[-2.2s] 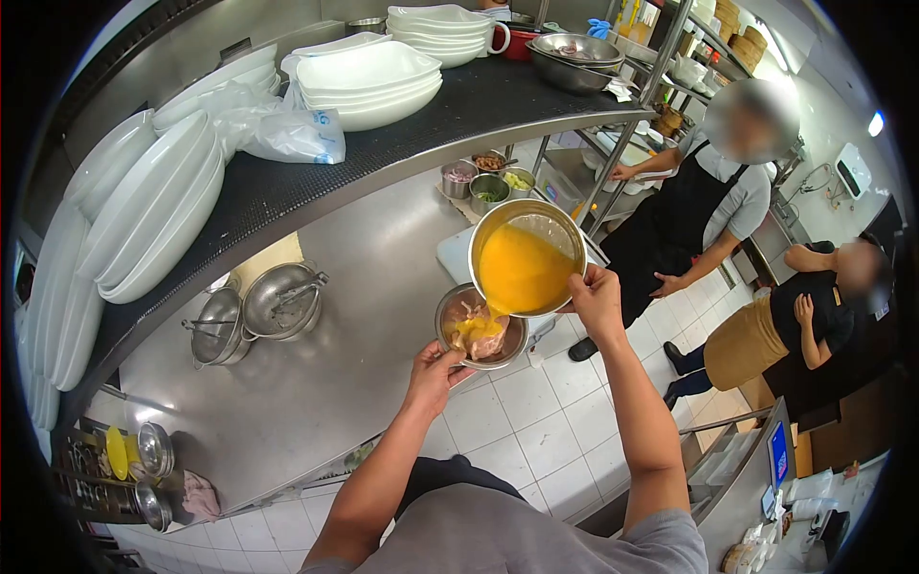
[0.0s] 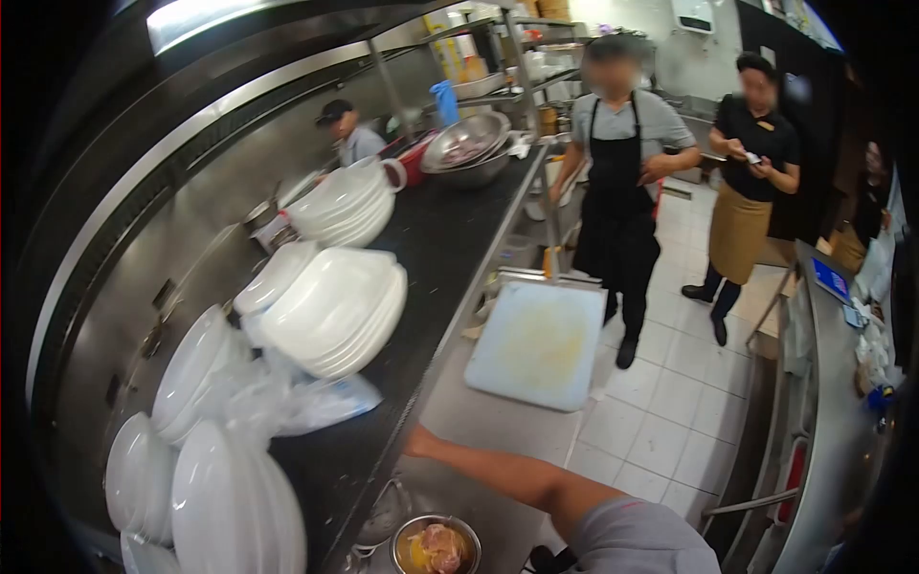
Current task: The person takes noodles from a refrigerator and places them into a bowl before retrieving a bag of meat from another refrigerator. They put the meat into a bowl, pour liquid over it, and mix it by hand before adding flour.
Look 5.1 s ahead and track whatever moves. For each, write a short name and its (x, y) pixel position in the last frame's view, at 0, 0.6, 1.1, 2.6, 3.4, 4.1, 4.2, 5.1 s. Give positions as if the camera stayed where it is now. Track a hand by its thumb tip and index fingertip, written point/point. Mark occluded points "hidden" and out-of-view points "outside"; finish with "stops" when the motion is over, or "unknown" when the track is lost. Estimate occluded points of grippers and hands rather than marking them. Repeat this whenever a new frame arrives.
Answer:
small steel bowl of raw meat: (435, 548) (653, 352) (659, 277) (630, 206) (694, 192) (687, 184) (683, 182) (673, 128)

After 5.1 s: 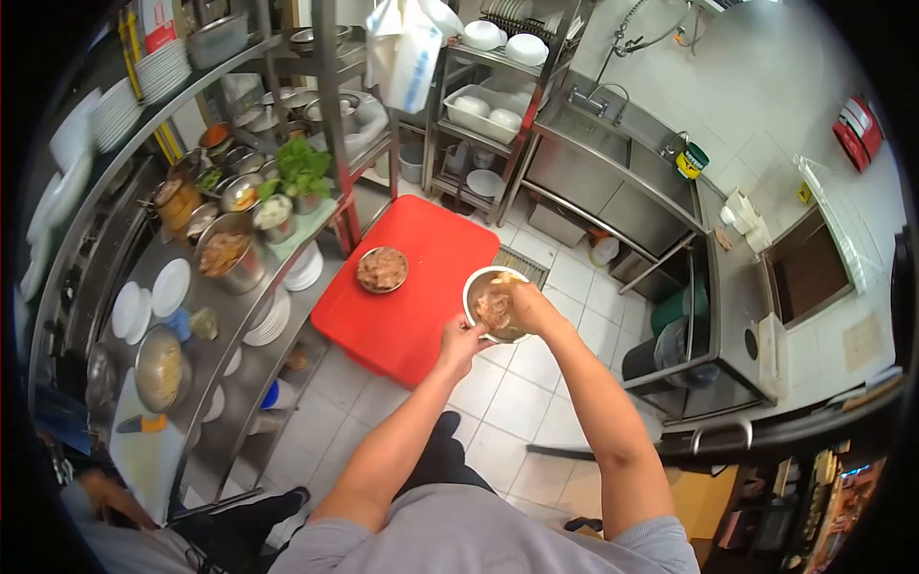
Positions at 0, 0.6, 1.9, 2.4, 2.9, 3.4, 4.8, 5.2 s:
small steel bowl of raw meat: (498, 304) (545, 171) (395, 89) (354, 72) (330, 78) (322, 82) (301, 58) (282, 54)
left hand: (487, 327)/(487, 321) (540, 184)/(539, 182) (404, 94)/(401, 96) (362, 75)/(361, 76) (345, 76)/(344, 77) (326, 83)/(321, 91) (307, 62)/(306, 62) (286, 56)/(285, 57)
right hand: (507, 301)/(500, 290) (541, 179)/(536, 170) (401, 84)/(396, 84) (344, 57)/(341, 59) (293, 131)/(290, 136) (293, 84)/(275, 89) (306, 63)/(295, 65) (285, 55)/(273, 58)

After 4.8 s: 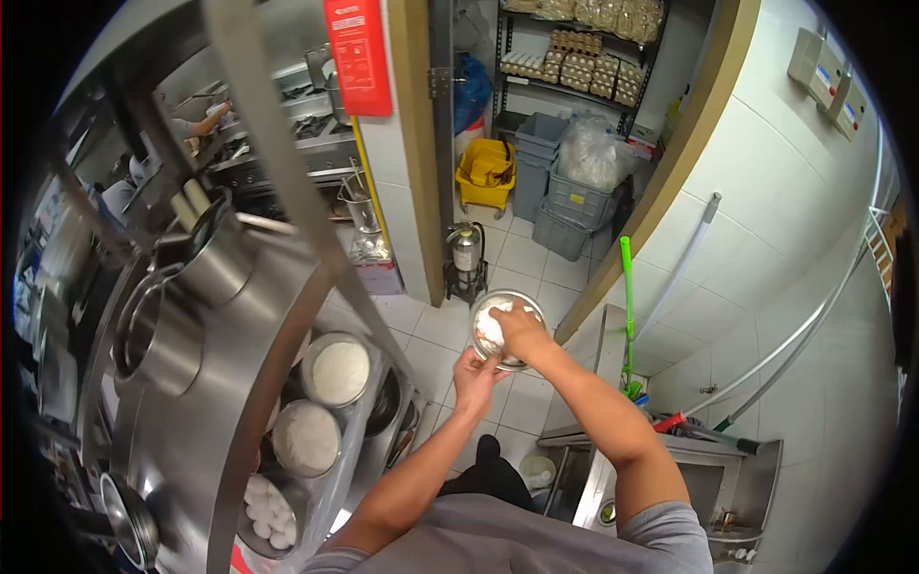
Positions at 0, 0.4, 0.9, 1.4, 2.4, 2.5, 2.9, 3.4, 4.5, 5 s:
small steel bowl of raw meat: (507, 329) (510, 204) (432, 152) (395, 148) (251, 158) (242, 155) (198, 178) (183, 168) (174, 157) (168, 169)
left hand: (496, 356)/(491, 355) (487, 287)/(483, 284) (441, 221)/(440, 218) (399, 210)/(395, 210) (276, 194)/(273, 195) (267, 191)/(265, 193) (225, 205)/(225, 205) (204, 195)/(203, 196) (190, 187)/(189, 188) (188, 194)/(187, 195)
right hand: (505, 349)/(494, 320) (503, 273)/(491, 243) (457, 202)/(432, 194) (402, 197)/(375, 197) (274, 190)/(264, 182) (266, 195)/(256, 186) (224, 198)/(214, 200) (199, 188)/(192, 188) (193, 188)/(187, 184) (188, 187)/(183, 187)

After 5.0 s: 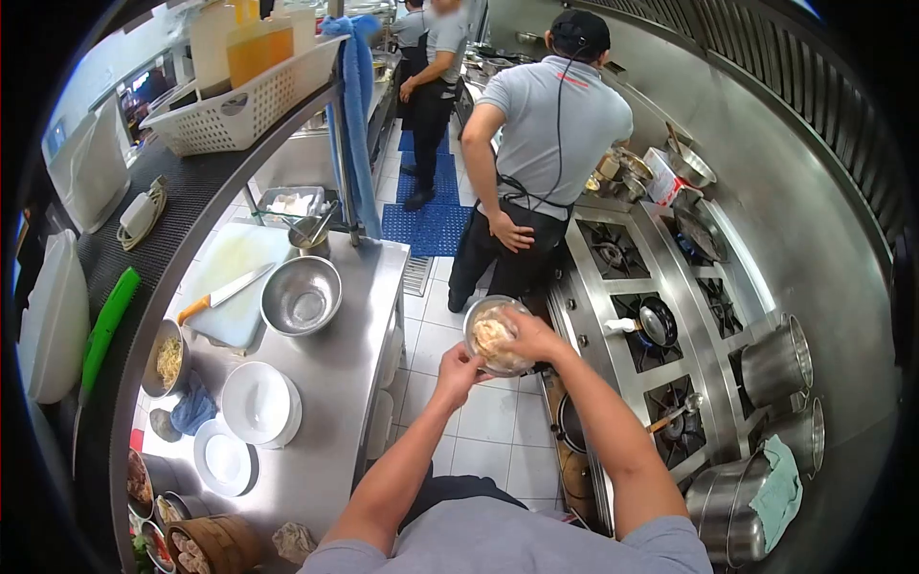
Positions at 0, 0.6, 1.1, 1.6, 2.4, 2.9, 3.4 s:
small steel bowl of raw meat: (500, 336) (477, 349) (488, 337) (562, 349) (621, 321) (611, 257) (605, 265)
left hand: (484, 359)/(484, 350) (467, 366)/(468, 358) (470, 362)/(470, 352) (512, 375)/(511, 367) (567, 340)/(559, 337) (594, 288)/(586, 288) (535, 342)/(519, 340)
right hand: (501, 345)/(501, 313) (486, 357)/(478, 335) (496, 349)/(491, 325) (541, 364)/(535, 333) (621, 338)/(625, 324) (676, 386)/(671, 383) (646, 314)/(634, 309)

